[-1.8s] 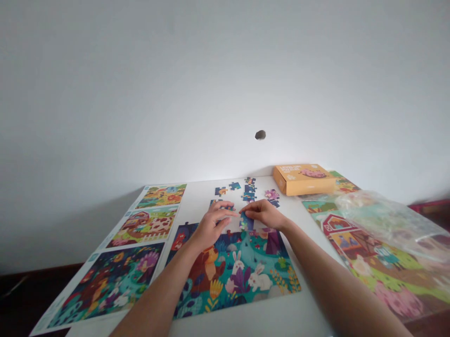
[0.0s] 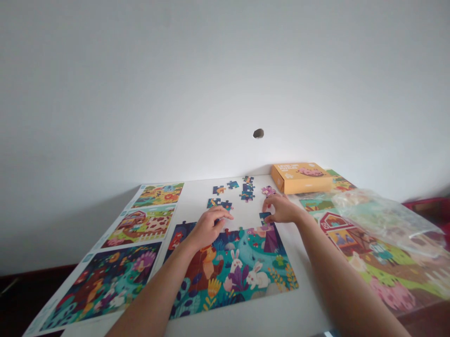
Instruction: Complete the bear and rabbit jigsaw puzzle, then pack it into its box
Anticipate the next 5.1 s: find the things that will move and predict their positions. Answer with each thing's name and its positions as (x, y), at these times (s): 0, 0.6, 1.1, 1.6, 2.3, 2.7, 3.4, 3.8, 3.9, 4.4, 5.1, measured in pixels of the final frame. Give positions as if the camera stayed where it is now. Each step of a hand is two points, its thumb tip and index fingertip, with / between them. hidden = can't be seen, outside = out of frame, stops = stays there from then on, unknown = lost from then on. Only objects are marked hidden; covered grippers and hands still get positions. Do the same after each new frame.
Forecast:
dark blue and teal edge puzzle piece: (266, 217) (266, 218) (265, 218) (265, 217) (265, 217) (265, 217) (265, 217) (265, 216) (266, 217) (263, 204) (263, 205)
left hand: (225, 219)/(234, 221) (225, 218)/(233, 221) (225, 218)/(233, 221) (225, 218)/(233, 221) (224, 219)/(233, 221) (224, 219)/(233, 221) (224, 219)/(233, 221) (225, 218)/(233, 221) (225, 219)/(233, 221) (224, 217)/(232, 220) (218, 214)/(224, 212)
right hand: (267, 220)/(266, 213) (272, 214)/(267, 213) (269, 216)/(267, 213) (269, 214)/(267, 212) (269, 215)/(265, 212) (269, 213)/(266, 213) (267, 213)/(266, 213) (267, 218)/(266, 213) (268, 218)/(266, 213) (265, 200)/(265, 197) (264, 198)/(267, 190)

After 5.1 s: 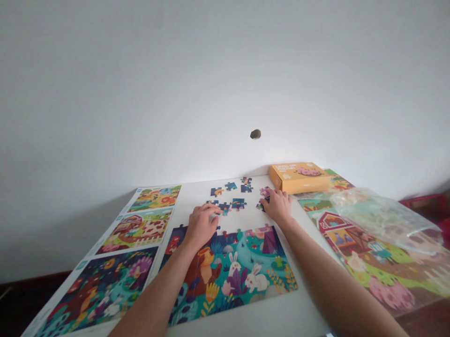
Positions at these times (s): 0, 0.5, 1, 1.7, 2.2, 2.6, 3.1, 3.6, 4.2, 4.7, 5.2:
dark blue and teal edge puzzle piece: (261, 206) (270, 204) stops
navy blue puzzle piece: (246, 188) (246, 188) (246, 188) (246, 196) (247, 200) (243, 203) (263, 212) (261, 203) hidden hidden hidden
pink and purple flower puzzle piece: (265, 192) (255, 195) hidden hidden hidden hidden (259, 194) stops
teal puzzle piece with orange spot: (210, 204) (210, 204) (210, 204) (210, 204) (210, 204) (210, 204) (210, 204) (210, 204) (206, 201) (192, 200) (188, 203)
blue and teal puzzle piece: (224, 208) (224, 208) (224, 208) (224, 208) (224, 208) (224, 208) (224, 208) (224, 208) (218, 205) (206, 203) (204, 204)
left hand: (215, 216)/(222, 214) (217, 217)/(222, 214) (217, 217)/(222, 215) (217, 217)/(222, 215) (222, 221)/(228, 216) (220, 218)/(228, 211) (219, 219)/(227, 213) (218, 219)/(227, 212) (215, 215)/(220, 209) (198, 210)/(202, 202) (176, 213)/(175, 217)
right hand: (262, 199)/(265, 191) (261, 200)/(259, 193) (251, 202)/(248, 192) (250, 204)/(246, 192) (252, 205)/(248, 191) (250, 202)/(247, 197) (263, 208)/(262, 207) (264, 199)/(264, 200) (249, 207)/(244, 200) (253, 207)/(246, 204) (218, 195)/(213, 189)

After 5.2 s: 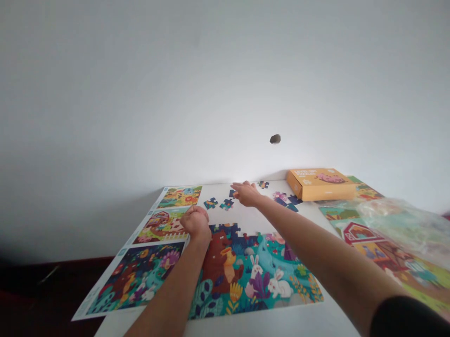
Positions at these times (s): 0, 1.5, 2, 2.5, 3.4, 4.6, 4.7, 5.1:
dark puzzle piece with orange pattern: (263, 184) (263, 184) (263, 184) (263, 184) (262, 185) (245, 220) stops

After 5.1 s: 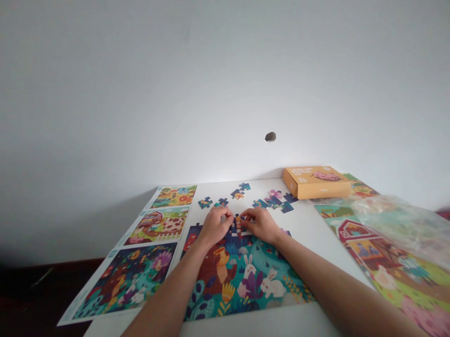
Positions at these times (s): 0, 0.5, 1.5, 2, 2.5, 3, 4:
blue and teal puzzle piece with yellow marks: (260, 204) (260, 204) (260, 204) (258, 204) (257, 205) (241, 211) (242, 209)
left hand: (232, 216)/(232, 222) (233, 217)/(232, 223) (238, 225)/(237, 223) (236, 221)/(239, 217) (233, 219)/(238, 217) (233, 211)/(236, 205) (232, 210)/(233, 207)
right hand: (243, 222)/(241, 218) (243, 224)/(241, 221) (238, 234)/(241, 213) (253, 213)/(258, 204) (258, 211)/(263, 202) (248, 215)/(247, 205) (250, 209)/(252, 211)

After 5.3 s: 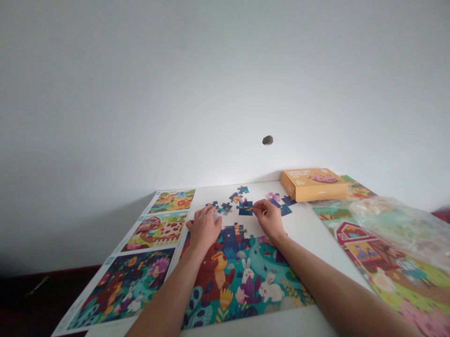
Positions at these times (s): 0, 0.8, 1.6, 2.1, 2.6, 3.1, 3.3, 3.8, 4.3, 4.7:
blue and teal puzzle piece with yellow marks: (245, 208) (248, 210) (254, 209) (248, 214) (236, 208) stops
navy blue puzzle piece: hidden hidden hidden (270, 203) (261, 204) (247, 216) (247, 218) (251, 226) stops
left hand: (216, 217)/(216, 209) (227, 219)/(230, 214) (235, 220)/(240, 214) (240, 228)/(245, 224) (233, 223)/(235, 215) (238, 222)/(239, 217) (238, 223)/(239, 220) (240, 229)/(241, 230) stops
right hand: (256, 209)/(254, 208) (258, 210)/(254, 207) (258, 205)/(256, 203) (269, 210)/(272, 198) (265, 202)/(265, 198) (249, 214)/(251, 210) (250, 216)/(251, 213) (254, 222)/(255, 219) (254, 220)/(253, 218) (250, 218)/(245, 218)

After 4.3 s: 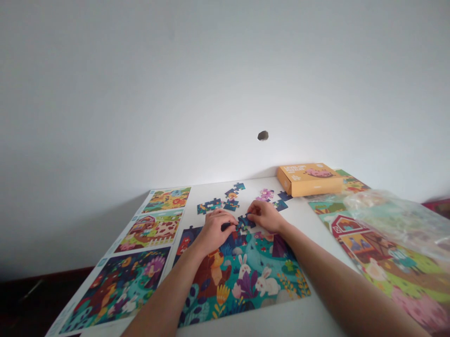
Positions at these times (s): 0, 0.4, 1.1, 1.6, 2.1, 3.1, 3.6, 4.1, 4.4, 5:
navy blue puzzle piece: (245, 222) (246, 223) (251, 222) (257, 224) (242, 209) stops
pink and purple flower puzzle piece: (267, 194) (267, 194) (267, 194) (267, 194) (264, 196) (257, 205) (254, 204) (271, 187) (256, 198) (251, 207)
left hand: (235, 226)/(238, 226) (234, 226)/(237, 225) (234, 227)/(238, 228) (234, 226)/(238, 228) (234, 226)/(238, 228) (225, 215)/(229, 217) stops
right hand: (250, 217)/(249, 215) (246, 215)/(241, 215) (249, 214)/(246, 217) (254, 214)/(250, 216) (263, 202)/(261, 197) (257, 209)/(258, 202) (258, 204)/(253, 197) (275, 188)/(275, 184) (264, 198)/(261, 193) (264, 201)/(269, 195)

